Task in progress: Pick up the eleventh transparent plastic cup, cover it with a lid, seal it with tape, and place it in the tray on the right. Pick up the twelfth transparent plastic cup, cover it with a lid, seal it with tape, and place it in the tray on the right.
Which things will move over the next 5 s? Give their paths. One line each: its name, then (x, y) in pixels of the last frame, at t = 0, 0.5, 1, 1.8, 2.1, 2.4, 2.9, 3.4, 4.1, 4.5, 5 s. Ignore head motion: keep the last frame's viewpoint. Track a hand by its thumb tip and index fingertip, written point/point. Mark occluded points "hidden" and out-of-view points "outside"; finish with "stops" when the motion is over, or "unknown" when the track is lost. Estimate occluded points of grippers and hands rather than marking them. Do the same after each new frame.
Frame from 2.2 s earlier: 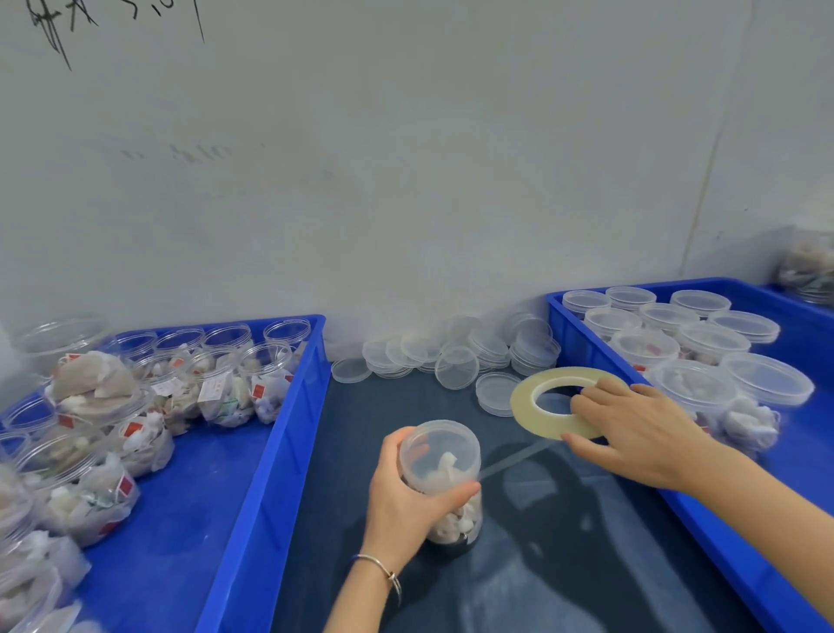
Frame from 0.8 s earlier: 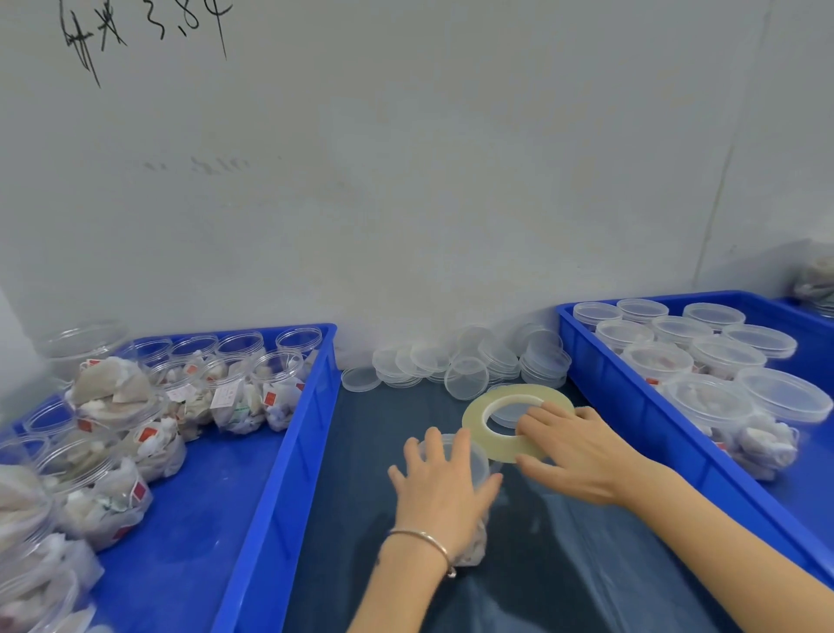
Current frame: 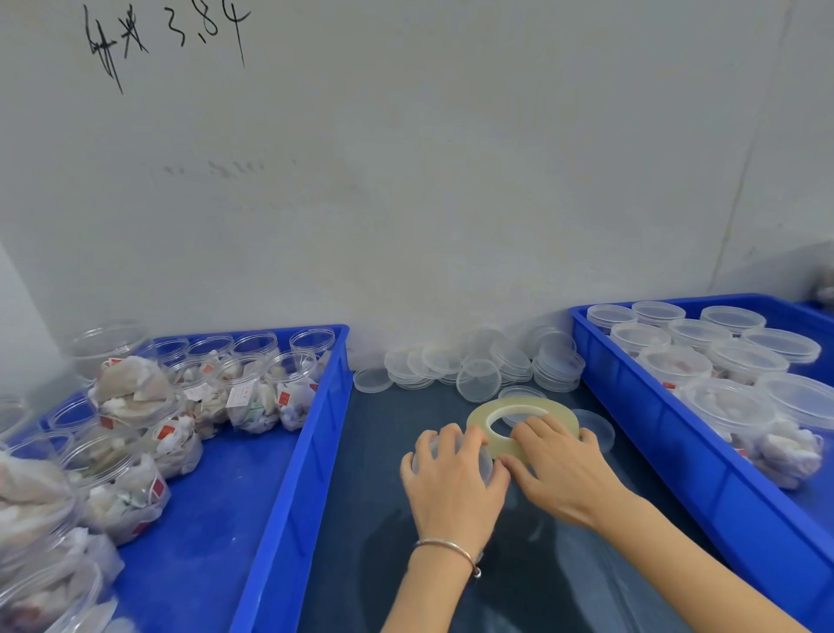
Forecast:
clear plastic cup of tea bags: (456, 476) (466, 484) (469, 476) (445, 453) (500, 420) (771, 373) (818, 456) (803, 420) hidden hidden hidden
yellowish tape roll: (523, 427) (551, 435) (564, 445) (531, 477) (529, 483) stops
left hand: (497, 454)/(482, 438) (497, 452)/(493, 439) (499, 447)/(496, 436) (455, 463)/(447, 406) (549, 433)/(512, 367) (789, 439)/(734, 347) (824, 505)/(778, 451) (785, 491)/(774, 475) (257, 422)/(257, 408) (210, 449)/(189, 427) (196, 458)/(152, 439)
right hand: (500, 447)/(515, 450) (512, 485)/(537, 487) (514, 453)/(537, 466) (494, 499)/(508, 480) (508, 455)/(528, 370) (733, 417)/(814, 364) (768, 465)/outside (788, 447)/(771, 424) (268, 437)/(261, 409) (239, 491)/(234, 453) (233, 494)/(229, 457)

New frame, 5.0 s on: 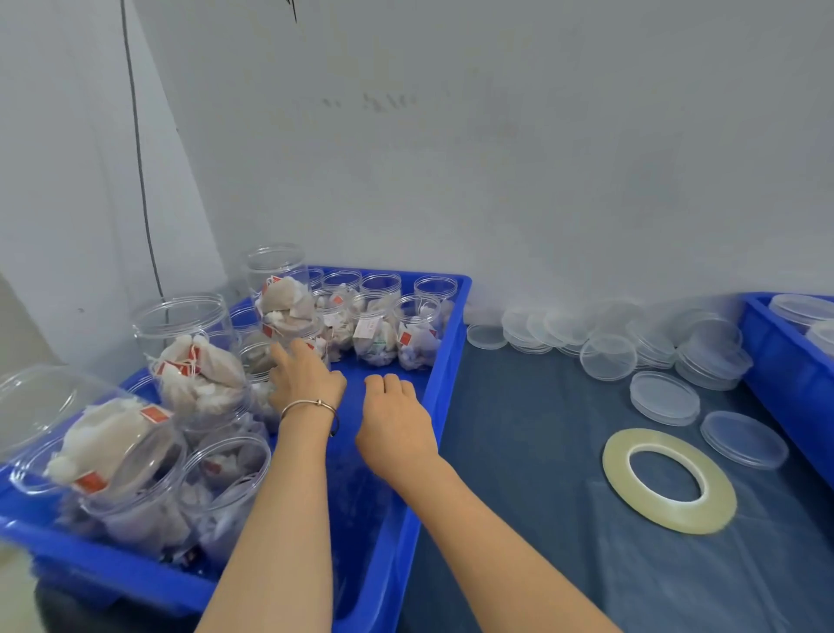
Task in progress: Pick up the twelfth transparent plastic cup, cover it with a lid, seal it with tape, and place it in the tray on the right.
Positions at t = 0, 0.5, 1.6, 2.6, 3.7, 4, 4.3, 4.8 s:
clear plastic cup of tea bags: (265, 381) (271, 364) (545, 354) (605, 480) (601, 491) (611, 493) (613, 501) (631, 499)
round translucent plastic lid: (744, 439) (744, 439) (744, 439) (756, 466) (601, 449) (597, 449) (609, 460) (614, 460)
left hand: (337, 377)/(303, 352) (297, 380)/(292, 371) (557, 366)/(566, 367) (640, 495)/(585, 429) (612, 510)/(615, 457) (650, 525)/(612, 438) (641, 520)/(627, 462) (646, 539)/(585, 424)
right hand: (371, 415)/(368, 382) (370, 416)/(368, 381) (508, 400)/(539, 356) (736, 478)/(765, 437) (567, 473)/(550, 427) (558, 490)/(579, 454) (569, 470)/(556, 434) (679, 469)/(682, 431)

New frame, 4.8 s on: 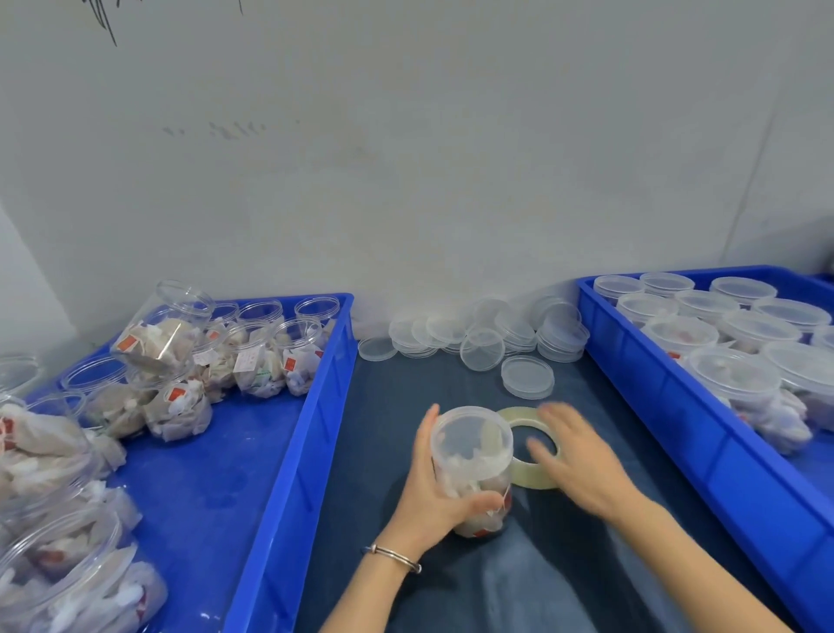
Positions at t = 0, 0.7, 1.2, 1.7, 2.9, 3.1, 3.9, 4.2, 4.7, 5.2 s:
yellowish tape roll: (529, 446) (560, 434) (565, 444) (568, 460) (612, 459) (604, 460) (602, 458) (597, 453) (576, 442) (574, 445)
left hand: (503, 503)/(449, 413) (525, 384)/(516, 361) (536, 412)/(531, 388) (494, 410)/(506, 418) (430, 484)/(425, 496) (426, 487)/(422, 499) (427, 485)/(422, 496) (430, 472)/(424, 483) (436, 463)/(420, 462) (428, 452)/(440, 433)
right hand: (529, 435)/(531, 403) (570, 453)/(593, 483) (553, 464)/(583, 481) (552, 490)/(581, 492) (543, 473)/(534, 413) (539, 460)/(522, 423) (536, 453)/(522, 419) (530, 443)/(517, 414) (515, 444)/(510, 431) (515, 480)/(509, 447)

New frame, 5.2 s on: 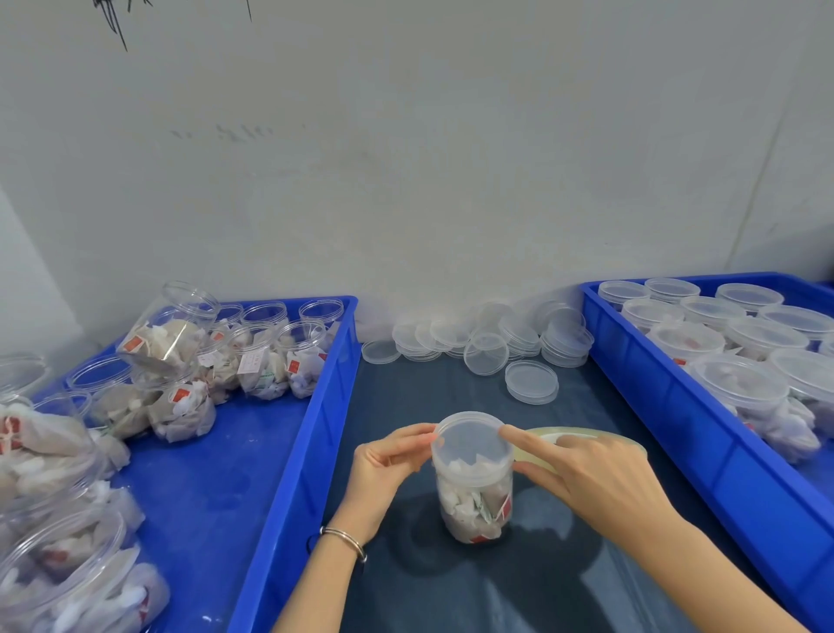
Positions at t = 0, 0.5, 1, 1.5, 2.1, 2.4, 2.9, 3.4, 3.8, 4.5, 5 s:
yellowish tape roll: (579, 452) (564, 462) (637, 425) (535, 383) (519, 392) (538, 404) (567, 415) (556, 403) (554, 395) (551, 392) (545, 398)
clear plastic cup of tea bags: (473, 478) (479, 477) (477, 476) (476, 478) (468, 473) (484, 482) (489, 484) (486, 462) (491, 460) (484, 457) (475, 455)
round translucent plastic lid: (472, 444) (475, 445) (472, 443) (475, 449) (468, 443) (480, 443) (485, 447) (487, 423) (484, 422) (476, 421) (471, 421)
left hand: (431, 456)/(444, 438) (516, 484)/(468, 437) (501, 490)/(466, 439) (495, 504)/(467, 447) (477, 493)/(458, 405) (539, 468)/(466, 393) (509, 491)/(506, 416) (470, 449)/(523, 417) (532, 429)/(523, 421) (515, 422)/(503, 397) (512, 420)/(501, 406)
right hand: (519, 486)/(513, 453) (528, 470)/(528, 417) (615, 441)/(654, 452) (514, 402)/(533, 397) (497, 415)/(517, 410) (530, 428)/(543, 431) (565, 440)/(583, 444) (540, 425)/(567, 434) (532, 412)/(557, 421) (523, 410)/(547, 416) (518, 416)/(539, 421)

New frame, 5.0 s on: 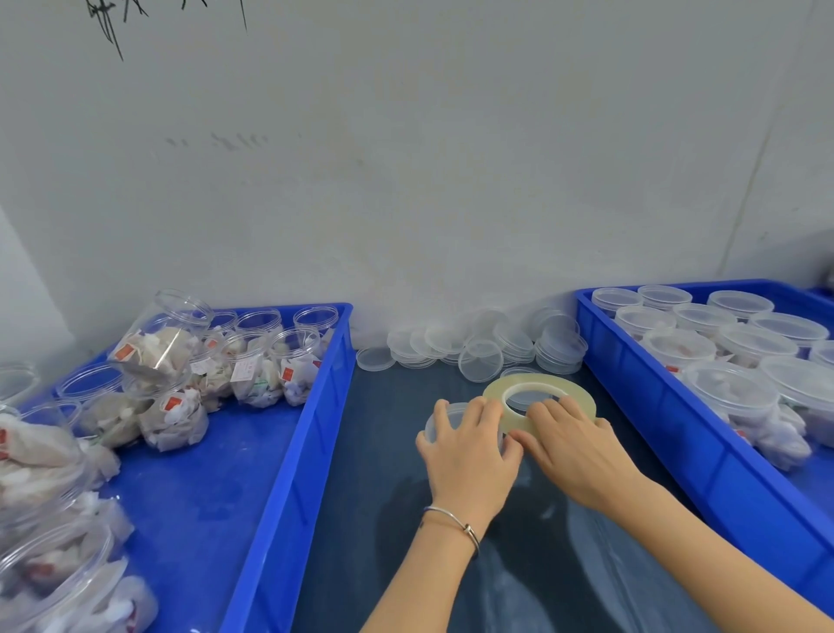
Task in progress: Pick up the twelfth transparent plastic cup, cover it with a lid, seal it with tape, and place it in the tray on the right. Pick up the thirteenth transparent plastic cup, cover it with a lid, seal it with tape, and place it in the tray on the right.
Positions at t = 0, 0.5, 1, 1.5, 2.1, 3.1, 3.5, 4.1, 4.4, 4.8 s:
yellowish tape roll: (538, 406) (550, 411) (574, 457) (547, 459) (541, 469) stops
clear plastic cup of tea bags: (467, 465) (471, 461) (441, 426) (459, 436) (769, 355) (823, 443) hidden hidden hidden hidden
round translucent plastic lid: (464, 429) (468, 429) (427, 391) (441, 408) (751, 348) (830, 418) hidden hidden hidden hidden
left hand: (505, 429)/(494, 414) (505, 439)/(502, 425) (455, 392)/(458, 380) (475, 423)/(474, 399) unknown
right hand: (510, 424)/(533, 429) (512, 429)/(540, 442) (531, 462)/(563, 505) (513, 483)/(531, 465) (732, 400)/(797, 332) (833, 462)/outside (640, 352)/(673, 296) (262, 397)/(264, 365) (262, 416)/(266, 380) (267, 409)/(272, 391)

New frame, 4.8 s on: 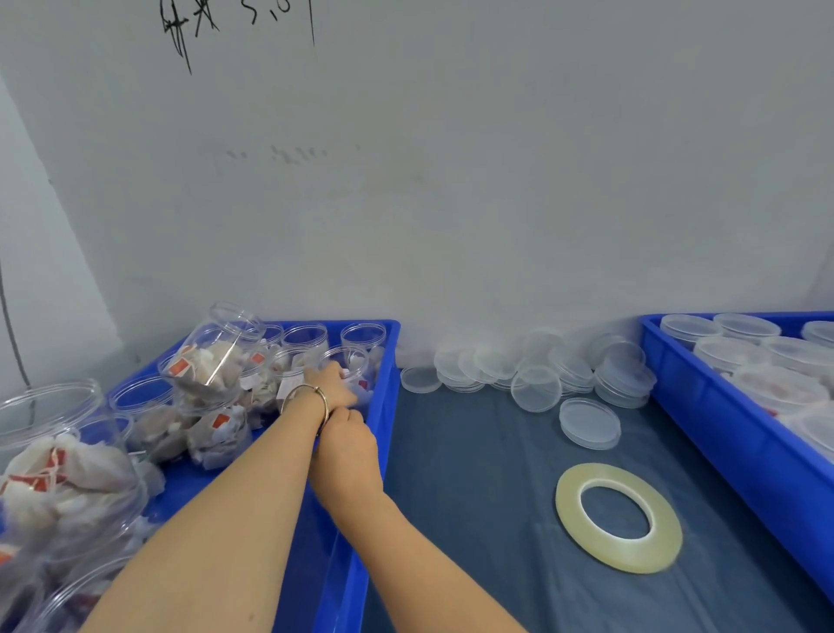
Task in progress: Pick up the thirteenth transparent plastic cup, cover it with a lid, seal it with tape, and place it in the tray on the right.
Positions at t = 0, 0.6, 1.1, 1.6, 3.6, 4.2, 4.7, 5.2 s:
yellowish tape roll: (618, 516) (618, 516) (618, 516) (618, 516) (618, 516) (618, 516) (662, 523) (734, 536)
clear plastic cup of tea bags: (347, 376) (355, 339) (561, 529) (564, 538) hidden hidden hidden (614, 554)
round translucent plastic lid: (590, 420) (590, 420) (590, 420) (613, 444) hidden hidden hidden (600, 512)
round translucent plastic lid: hidden hidden hidden (608, 451) (639, 471) stops
left hand: (352, 397)/(337, 377) (351, 315)/(348, 324) (564, 510)/(580, 527) (604, 567)/(568, 546) unknown
right hand: (323, 436)/(326, 416) (373, 437)/(370, 382) (557, 476)/(586, 411) (591, 474)/(608, 473) unknown

